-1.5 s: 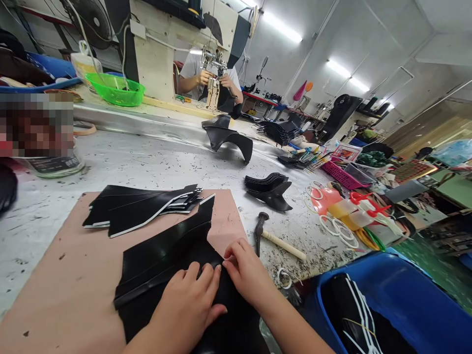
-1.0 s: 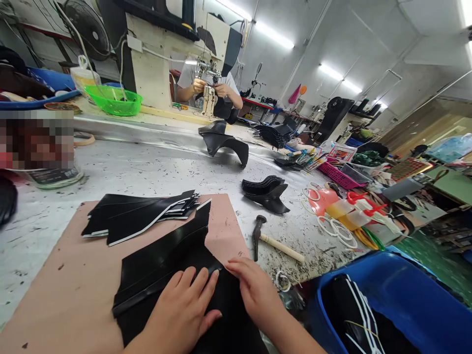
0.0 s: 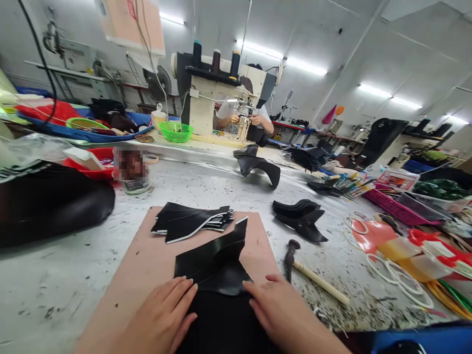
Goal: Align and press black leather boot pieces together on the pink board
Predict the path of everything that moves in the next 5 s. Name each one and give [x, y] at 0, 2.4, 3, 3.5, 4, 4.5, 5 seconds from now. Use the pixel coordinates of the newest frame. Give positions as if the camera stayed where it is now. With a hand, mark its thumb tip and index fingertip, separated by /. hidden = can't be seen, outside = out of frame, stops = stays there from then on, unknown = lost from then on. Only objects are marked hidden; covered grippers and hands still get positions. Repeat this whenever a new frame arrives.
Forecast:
black curved leather boot vamp: hidden hidden [26, 242] [52, 163] [158, 323] [186, 338] outside

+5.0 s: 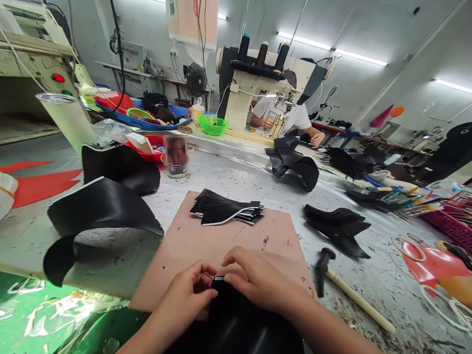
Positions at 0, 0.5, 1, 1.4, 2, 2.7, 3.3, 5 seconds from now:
black curved leather boot vamp: [232, 323] [226, 329] [230, 329] [230, 315] [240, 297] [251, 306] [260, 318] hidden
left hand: [216, 291]/[215, 278] [220, 287]/[222, 288] [221, 285]/[218, 289] [206, 278]/[203, 275] [203, 215]/[200, 216] [274, 285]/[276, 284] [272, 285]/[275, 285] unknown
right hand: [231, 280]/[226, 274] [222, 282]/[216, 286] [225, 281]/[218, 290] [281, 325]/[280, 339] [320, 322]/[312, 325] [280, 279]/[276, 279] [283, 282]/[274, 285] unknown

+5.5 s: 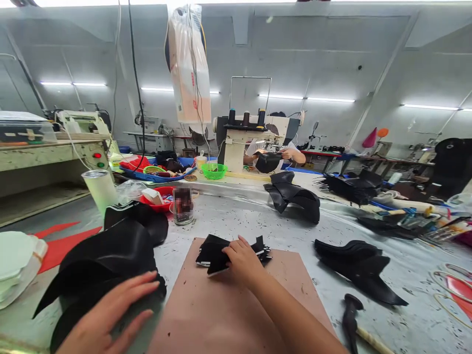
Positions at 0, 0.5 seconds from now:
black leather side panel: [225, 255] [265, 340]
left hand: [144, 301]/[152, 280] [247, 333]/[239, 336]
right hand: [229, 261]/[221, 253] [274, 335]/[256, 309]

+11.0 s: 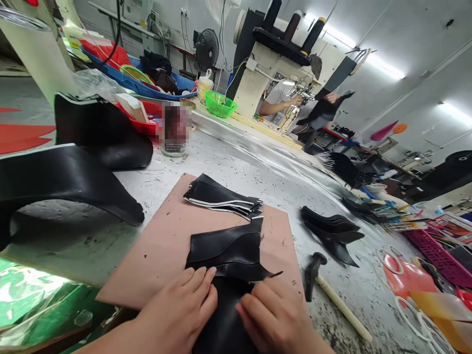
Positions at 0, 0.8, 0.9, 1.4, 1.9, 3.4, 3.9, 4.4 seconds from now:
black curved leather boot vamp: [225, 317] [257, 319] [258, 316] [265, 317] [268, 317] hidden hidden hidden
black leather side panel: [221, 195] [221, 195] [221, 195] [221, 195] [221, 195] [213, 191] [248, 267] [280, 276]
left hand: [204, 341]/[216, 292] [218, 319]/[228, 293] [218, 317]/[227, 293] [241, 312]/[245, 276] [239, 305]/[253, 277] unknown
right hand: [243, 299]/[244, 309] [264, 266]/[256, 255] [264, 261]/[255, 251] [271, 261]/[268, 257] [275, 273]/[269, 268] [212, 199]/[208, 189] [259, 263]/[247, 247] [245, 284]/[232, 293]

